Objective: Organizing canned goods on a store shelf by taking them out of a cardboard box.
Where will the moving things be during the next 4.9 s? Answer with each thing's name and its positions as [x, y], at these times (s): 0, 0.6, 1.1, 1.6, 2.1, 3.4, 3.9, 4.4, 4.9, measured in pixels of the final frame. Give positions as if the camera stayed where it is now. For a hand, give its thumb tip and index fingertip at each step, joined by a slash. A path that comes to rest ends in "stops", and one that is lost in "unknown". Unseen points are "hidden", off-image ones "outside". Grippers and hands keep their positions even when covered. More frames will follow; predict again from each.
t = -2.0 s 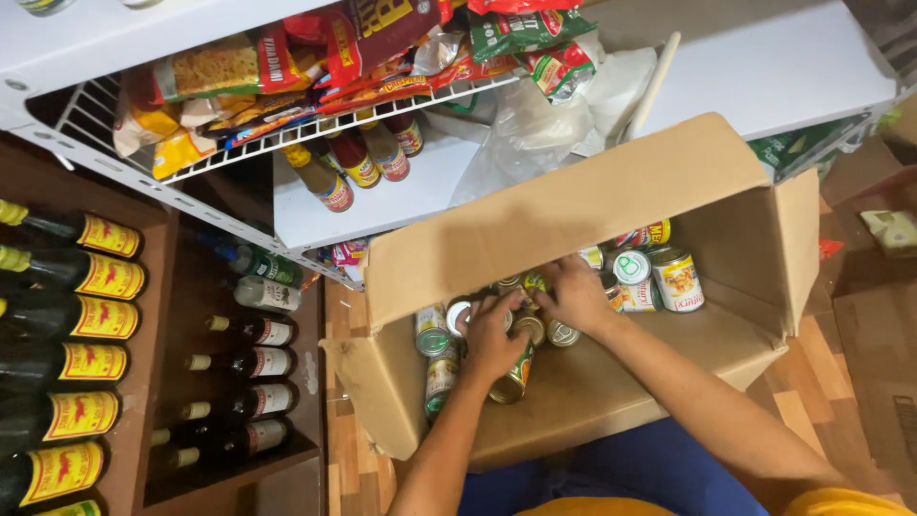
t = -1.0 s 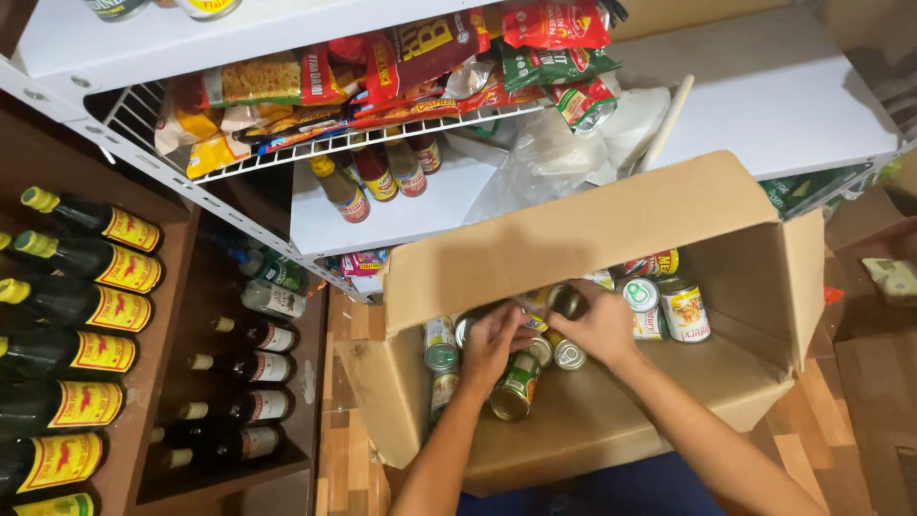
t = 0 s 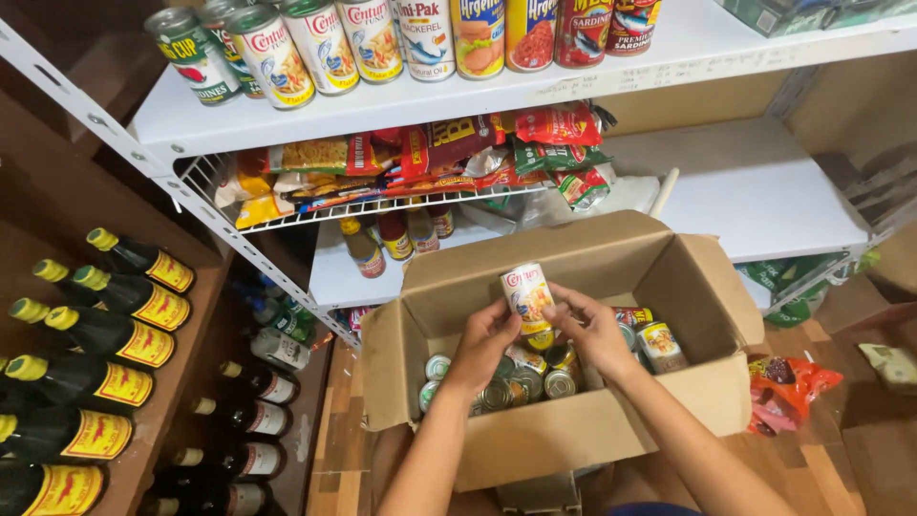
white Century tuna can: [527, 297] [505, 257] [416, 76] [383, 49] [374, 50] [369, 27] stops
left hand: [519, 318]/[528, 298] [503, 282]/[503, 247] [424, 116]/[395, 63] [377, 94]/[364, 69] [378, 85]/[350, 76] [373, 63]/[352, 56] [374, 55]/[356, 62] [372, 55]/[356, 62] [372, 49]/[356, 76]
right hand: [549, 311]/[544, 287] [518, 284]/[521, 245] [428, 123]/[436, 60] [398, 84]/[417, 64] [392, 77]/[412, 64] [398, 88]/[388, 41] stops

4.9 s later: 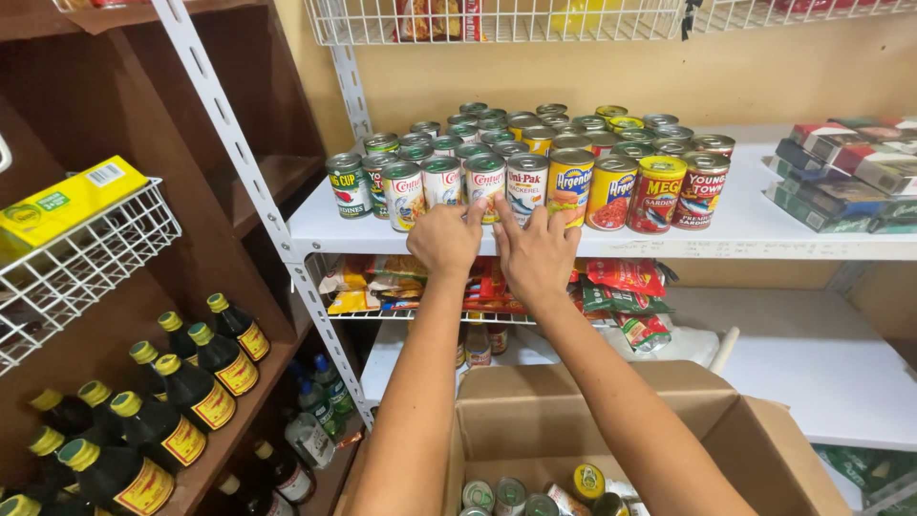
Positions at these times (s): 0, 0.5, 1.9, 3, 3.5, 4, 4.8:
white Century tuna can: hidden hidden hidden outside outside outside [569, 438]
left hand: [485, 200]/[466, 216] [492, 228]/[484, 214] outside/[545, 494] outside/[549, 493] outside outside [571, 456]/[571, 435]
right hand: [498, 228]/[498, 195] [526, 276]/[518, 249] outside/[601, 515] outside/[583, 497] outside outside/[590, 510] [580, 449]/[570, 426]

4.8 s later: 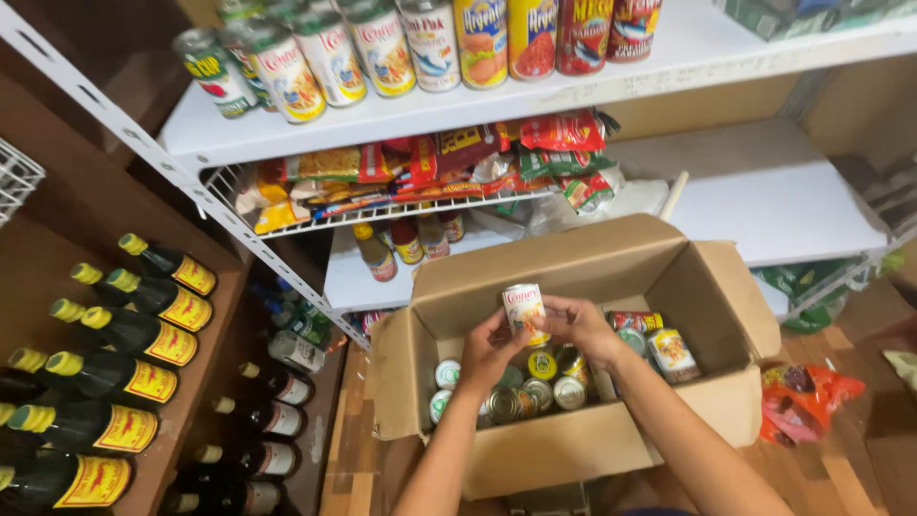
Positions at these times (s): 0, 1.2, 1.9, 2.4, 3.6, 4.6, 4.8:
white Century tuna can: [526, 314] [391, 92] [394, 83] [394, 72] [395, 70] [399, 82] [399, 82]
left hand: [527, 330]/[527, 311] [397, 129]/[363, 96] [384, 109]/[373, 109] [385, 103]/[370, 93] [392, 102]/[374, 97] [484, 305]/[480, 279] [512, 354]/[502, 309]
right hand: [537, 321]/[528, 303] [401, 120]/[413, 91] [402, 110]/[421, 86] [400, 98]/[421, 84] [406, 95]/[423, 79] [535, 295]/[533, 287] [589, 285]/[592, 284]

